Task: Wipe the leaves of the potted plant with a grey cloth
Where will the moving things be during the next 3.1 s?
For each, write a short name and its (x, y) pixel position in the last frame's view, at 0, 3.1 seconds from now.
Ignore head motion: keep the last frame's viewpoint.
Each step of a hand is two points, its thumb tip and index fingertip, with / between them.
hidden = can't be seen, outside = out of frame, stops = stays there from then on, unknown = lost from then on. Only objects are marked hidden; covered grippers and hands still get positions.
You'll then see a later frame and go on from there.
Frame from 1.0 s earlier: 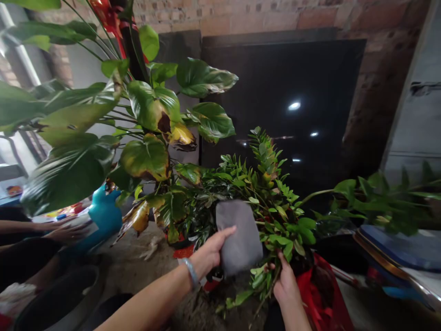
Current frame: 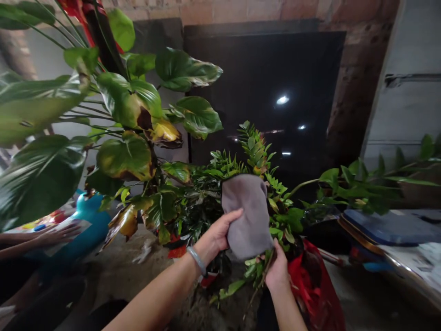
grey cloth: (247, 217) (226, 247)
left hand: (244, 217)/(246, 219) (214, 234)/(221, 231)

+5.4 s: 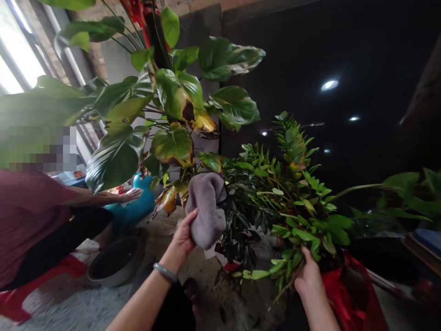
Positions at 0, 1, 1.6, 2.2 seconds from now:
grey cloth: (206, 210) (229, 246) (281, 228) (284, 202)
left hand: (200, 213)/(201, 212) (219, 240)/(222, 238) (271, 219)/(274, 219) (276, 205)/(276, 205)

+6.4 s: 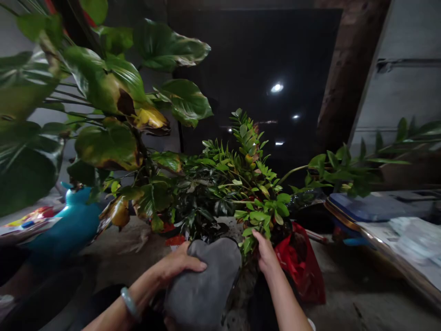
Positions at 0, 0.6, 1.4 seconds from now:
grey cloth: (204, 281) (186, 285) (173, 223)
left hand: (205, 263)/(206, 252) (179, 266)/(188, 247) (172, 228)/(171, 226)

